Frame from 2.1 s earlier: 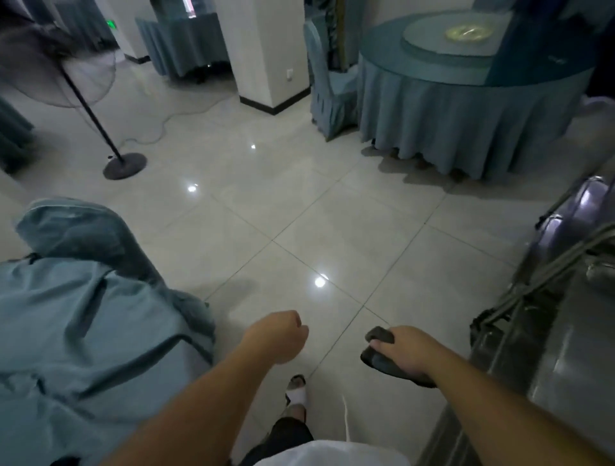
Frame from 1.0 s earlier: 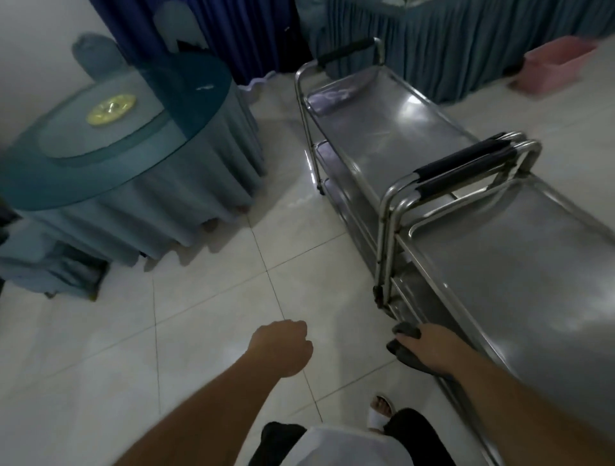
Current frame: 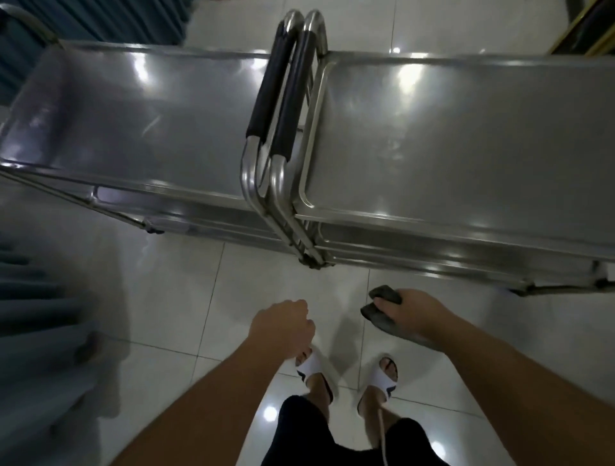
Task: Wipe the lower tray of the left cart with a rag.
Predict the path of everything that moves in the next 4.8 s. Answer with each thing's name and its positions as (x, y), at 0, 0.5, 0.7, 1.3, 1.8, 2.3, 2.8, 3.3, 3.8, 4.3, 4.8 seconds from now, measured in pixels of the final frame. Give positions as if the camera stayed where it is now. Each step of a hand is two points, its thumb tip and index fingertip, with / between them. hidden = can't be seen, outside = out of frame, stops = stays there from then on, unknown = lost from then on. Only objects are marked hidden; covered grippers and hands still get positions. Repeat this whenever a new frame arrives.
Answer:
dark grey rag: (386, 314) (354, 271) (347, 257) (352, 228) (431, 239) (401, 207) (385, 187) (356, 221) (352, 195) (425, 237) (445, 240)
left hand: (307, 316)/(302, 312) (305, 267)/(296, 251) (310, 249)/(302, 233) (308, 225)/(311, 232) (311, 227)/(312, 231) (310, 227)/(311, 234) (312, 227)/(311, 236) (311, 228)/(313, 236) (311, 228)/(310, 235) (312, 230)/(313, 234) (318, 254)/(314, 252)
right hand: (374, 300)/(387, 313) (353, 259)/(356, 273) (347, 238)/(351, 252) (320, 237)/(323, 219) (404, 221)/(417, 214) (383, 204)/(383, 196) (363, 185)/(366, 183) (332, 232)/(328, 221) (325, 199)/(327, 194) (399, 237)/(403, 221) (418, 236)/(422, 221)

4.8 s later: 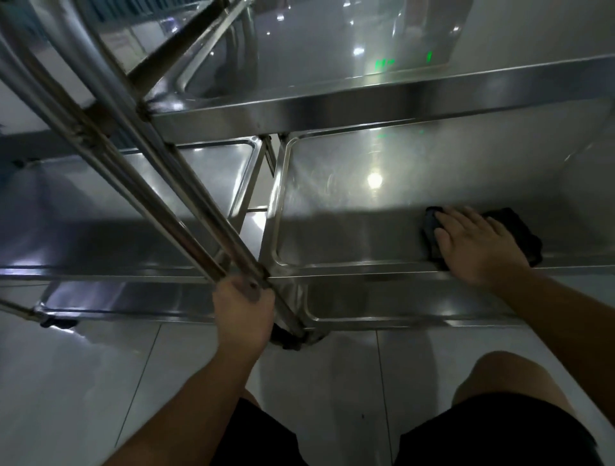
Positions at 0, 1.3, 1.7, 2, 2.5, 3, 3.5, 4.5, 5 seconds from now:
dark grey rag: (492, 226) outside (466, 176) outside (409, 165) outside (578, 163) (560, 234) (484, 301)
left hand: (266, 290)/(260, 288) (435, 232)/(415, 210) (433, 233)/(419, 207) (436, 232)/(417, 206) (444, 227)/(420, 206) (437, 232)/(418, 205) (437, 233)/(417, 209) (438, 232)/(418, 210) (432, 234)/(417, 207)
right hand: (441, 228)/(439, 211) outside (432, 187)/(418, 176) (584, 157)/(596, 155) (377, 182)/(364, 174) outside (526, 176)/(514, 165) (490, 242)/(491, 247) (479, 280)/(481, 309)

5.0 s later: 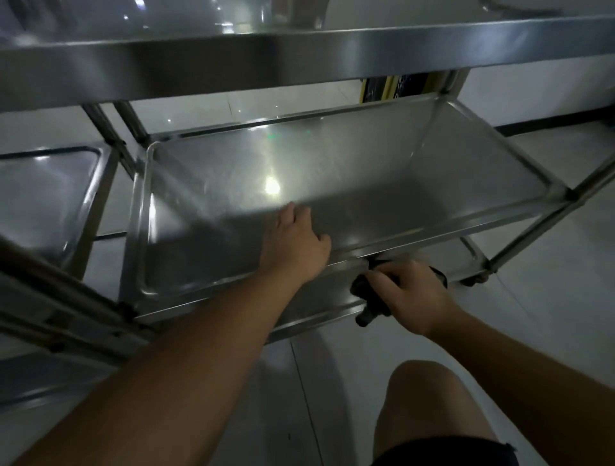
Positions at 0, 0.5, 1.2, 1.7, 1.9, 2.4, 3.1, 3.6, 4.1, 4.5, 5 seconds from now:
dark grey rag: (375, 291) (338, 322) (301, 319) (239, 311) (213, 319) (304, 299) (226, 290) (337, 258) (233, 291) (289, 307) (321, 292)
left hand: (321, 232)/(304, 206) (265, 321)/(272, 303) (254, 347)/(251, 346) (210, 379)/(209, 382) (196, 375)/(184, 383) (191, 331)/(190, 340) (188, 340)/(184, 349) (189, 340)/(184, 351) (188, 341)/(186, 352) (188, 338)/(192, 350) (271, 376)/(256, 365)
right hand: (368, 271)/(374, 298) (327, 297)/(341, 313) (288, 307)/(300, 311) (237, 291)/(247, 308) (211, 296)/(220, 310) (280, 313)/(280, 298) (199, 311)/(195, 293) (308, 256)/(320, 247) (203, 316)/(199, 297) (276, 331)/(265, 315) (309, 319)/(295, 309)

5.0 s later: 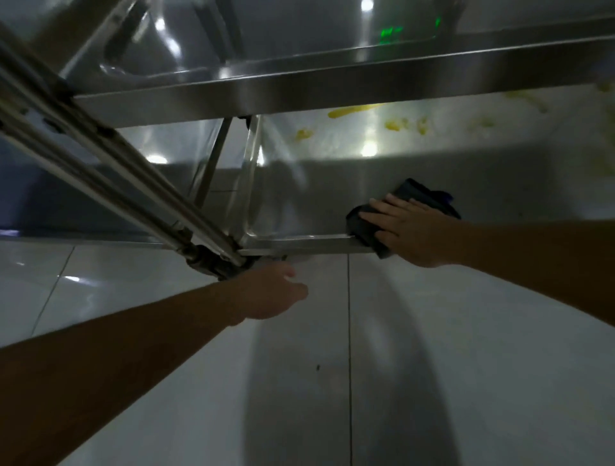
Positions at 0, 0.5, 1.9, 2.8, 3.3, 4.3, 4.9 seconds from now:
dark grey rag: (408, 202) (476, 201) outside outside (533, 200) (544, 224) hidden
left hand: (308, 288)/(294, 271) (399, 199)/(395, 198) (408, 214)/(396, 188) (410, 215)/(394, 190) (408, 217)/(393, 192) (403, 232)/(392, 207) unknown
right hand: (379, 235)/(362, 219) (439, 230)/(422, 207) outside outside (484, 235)/(477, 209) (467, 242)/(491, 254) unknown

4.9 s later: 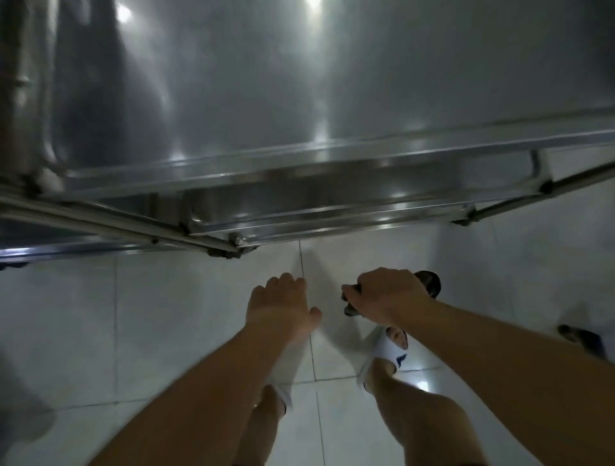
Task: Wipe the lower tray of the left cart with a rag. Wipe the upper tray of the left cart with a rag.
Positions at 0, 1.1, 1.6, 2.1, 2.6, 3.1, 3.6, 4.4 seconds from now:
dark grey rag: (408, 285) hidden hidden hidden outside outside outside outside

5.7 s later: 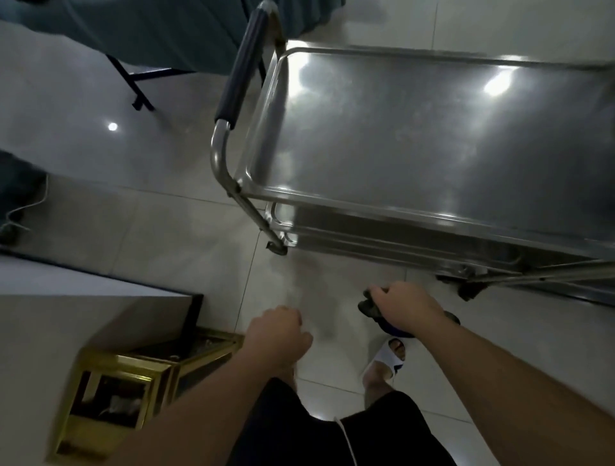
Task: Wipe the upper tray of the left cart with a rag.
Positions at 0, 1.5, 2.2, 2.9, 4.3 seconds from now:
dark grey rag: (389, 322) (313, 241) (315, 234) (296, 220) (303, 225)
left hand: (309, 331)/(298, 325) (291, 257)/(291, 254) (282, 234)/(282, 235) (281, 235)/(280, 238) (280, 237)/(279, 240)
right hand: (374, 286)/(386, 309) (302, 227)/(310, 230) (300, 243)/(304, 232) (283, 228)/(282, 217) (289, 235)/(290, 223)

